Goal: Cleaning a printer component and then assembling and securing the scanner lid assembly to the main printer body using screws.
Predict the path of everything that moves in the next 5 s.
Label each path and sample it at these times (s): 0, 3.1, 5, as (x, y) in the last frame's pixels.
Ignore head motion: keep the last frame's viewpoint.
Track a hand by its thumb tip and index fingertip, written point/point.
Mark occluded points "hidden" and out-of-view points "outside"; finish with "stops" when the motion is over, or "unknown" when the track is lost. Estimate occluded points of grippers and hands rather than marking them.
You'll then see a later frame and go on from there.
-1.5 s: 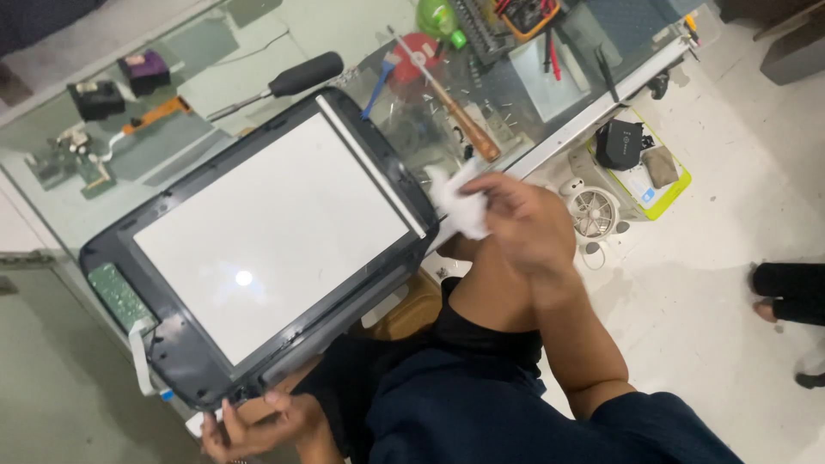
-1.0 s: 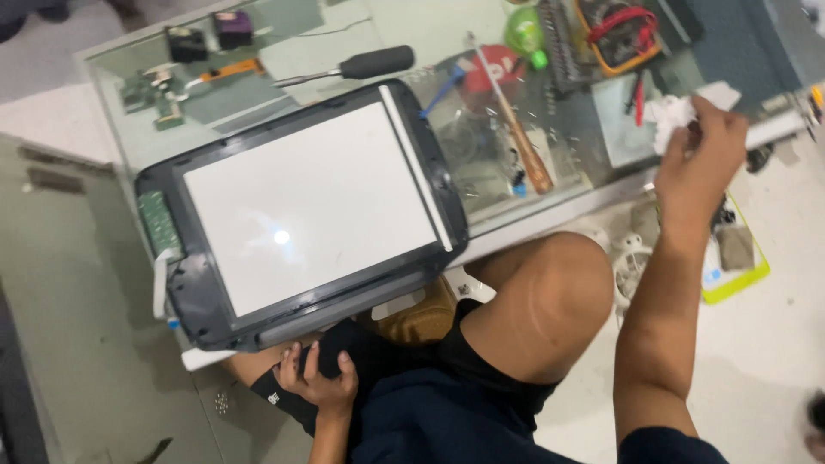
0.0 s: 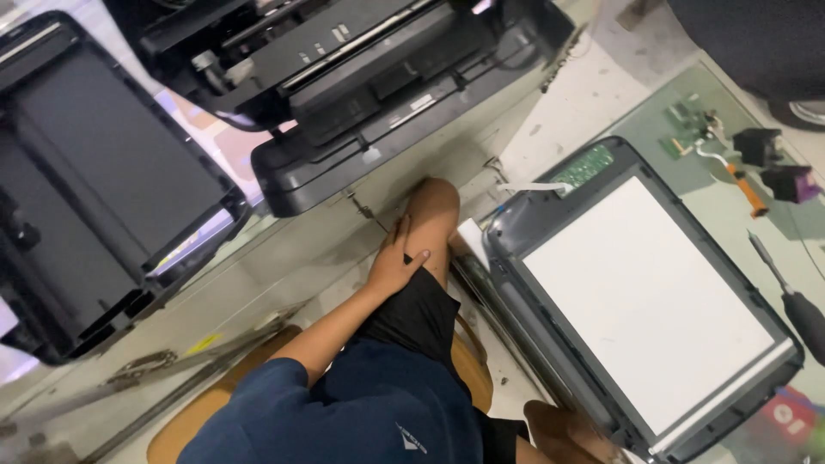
left hand: (431, 249)/(408, 213) outside unknown

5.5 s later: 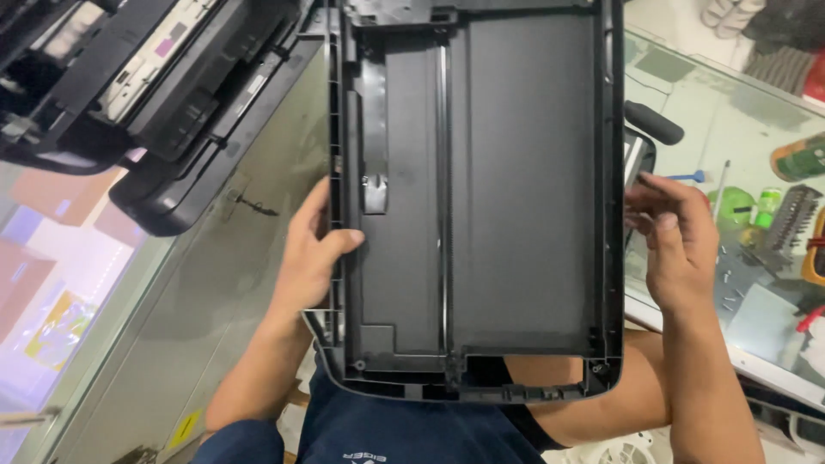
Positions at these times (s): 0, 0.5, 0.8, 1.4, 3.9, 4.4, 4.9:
black plastic scanner base housing: (474, 193) (558, 226) (567, 239) (566, 258) (582, 113) (555, 138) (655, 183)
left hand: (356, 235)/(355, 174) (451, 238)/(466, 186) (459, 244)/(477, 194) (456, 220)/(488, 179) (365, 55)/(375, 16) (358, 115)/(338, 38) (352, 108)/(356, 85)
right hand: (667, 213)/(647, 181) (688, 183)/(713, 159) (722, 160)/(764, 127) (668, 176)/(690, 135) unknown

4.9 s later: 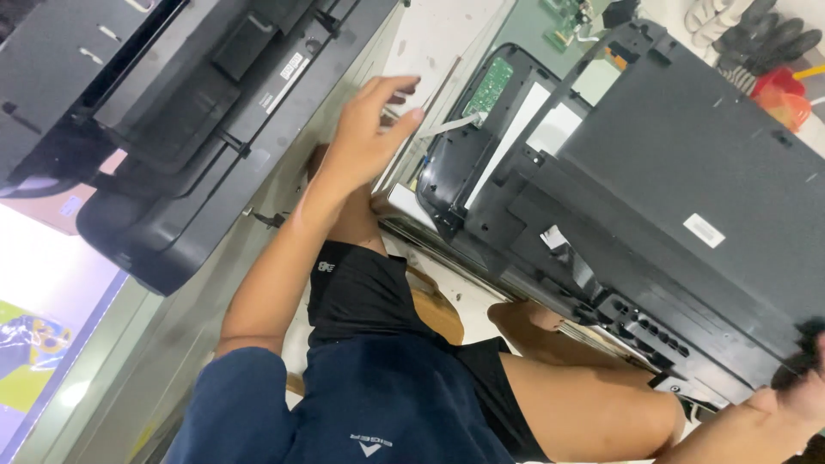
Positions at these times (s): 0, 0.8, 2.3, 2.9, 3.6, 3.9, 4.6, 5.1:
black plastic scanner base housing: (670, 219) (582, 233) (562, 235) (577, 199) (574, 196) (566, 194) (558, 196) (567, 190)
left hand: (421, 117)/(424, 82) (436, 136)/(447, 131) (442, 117)/(458, 117) (459, 112)/(472, 104) (447, 125)/(455, 102) (443, 122)/(450, 103) (441, 132)/(450, 109) (440, 134)/(449, 110)
right hand: outside (695, 301)/(692, 299) (676, 303)/(670, 307) (671, 290)/(672, 281) (668, 264)/(671, 259) (661, 259)/(672, 256) (659, 264)/(662, 257) (671, 260)/(681, 251)

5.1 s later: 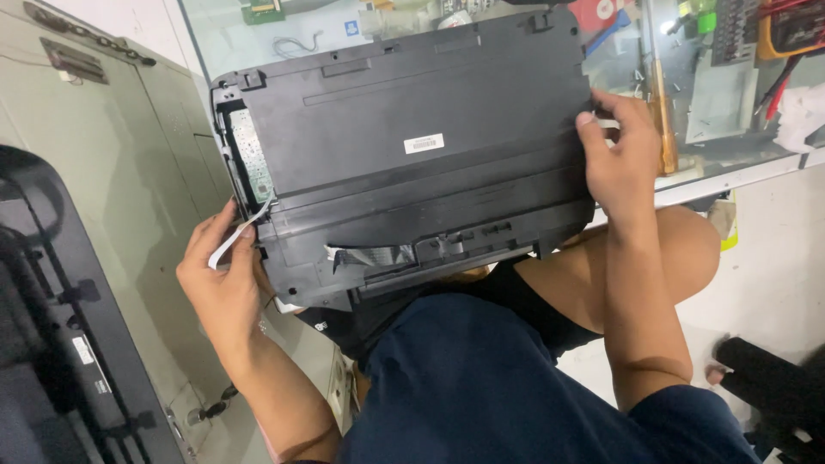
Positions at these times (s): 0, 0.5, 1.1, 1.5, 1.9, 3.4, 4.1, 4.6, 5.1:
black plastic scanner base housing: (412, 157) (418, 162) (393, 172) (400, 170) (395, 167) (426, 156) (443, 200) (449, 225) (453, 244)
left hand: (252, 230)/(234, 206) (245, 242)/(216, 215) (277, 293)/(192, 277) (279, 294)/(192, 278) (278, 294)/(190, 283) (255, 266)/(192, 251) (324, 272)/(236, 278) (412, 261)/(349, 254) (416, 252)/(411, 257)
right hand: (589, 112)/(596, 90) (597, 127)/(597, 108) (589, 148)/(591, 124) (590, 145)/(589, 119) (590, 142)/(584, 135) (596, 190)/(584, 162) (575, 202)/(594, 165) unknown

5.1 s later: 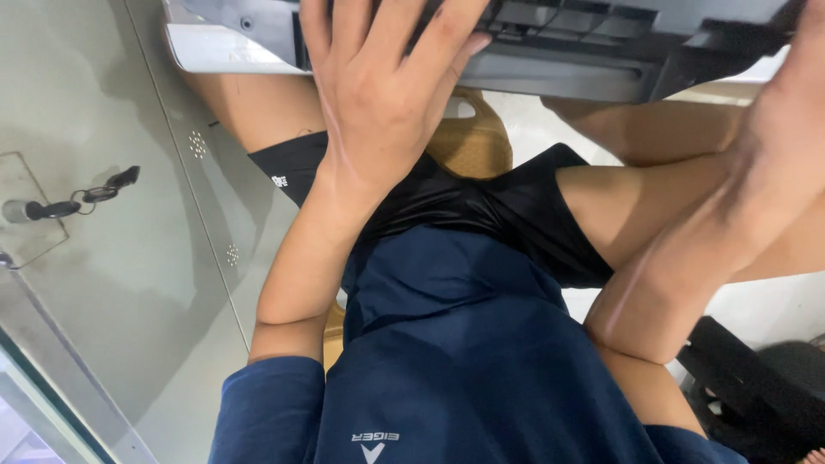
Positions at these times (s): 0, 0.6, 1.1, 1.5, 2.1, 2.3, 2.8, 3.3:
black plastic scanner base housing: (541, 32) outside outside outside outside outside outside outside
left hand: (478, 7)/outside (497, 22)/outside outside outside outside outside outside outside
right hand: outside/(796, 45) (556, 33)/outside outside outside outside outside outside outside

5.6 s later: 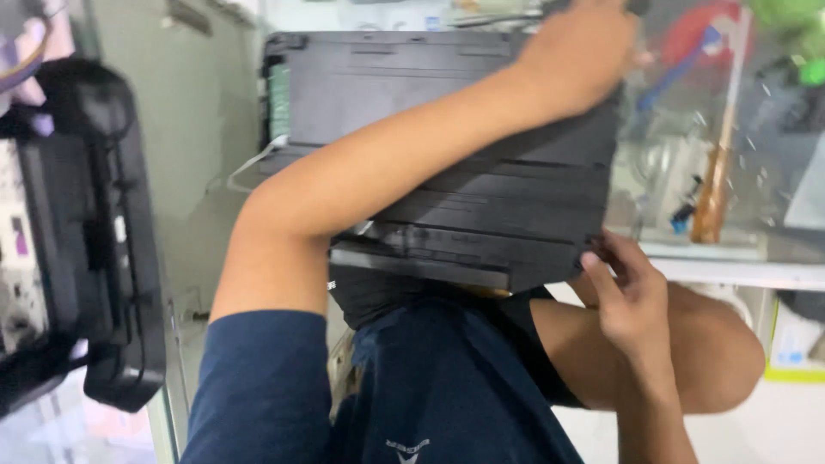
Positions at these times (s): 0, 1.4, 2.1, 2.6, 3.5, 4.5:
black plastic scanner base housing: (445, 161) (296, 178) (372, 164) (386, 170) (413, 181) (415, 219)
left hand: (657, 66)/(628, 49) (214, 159)/(232, 137) (204, 177)/(231, 161) (295, 274)/(283, 266) (335, 272)/(327, 262) (311, 271)/(277, 264)
right hand: (589, 258)/(595, 234) (280, 58)/(309, 65) (313, 42)/(340, 49) unknown

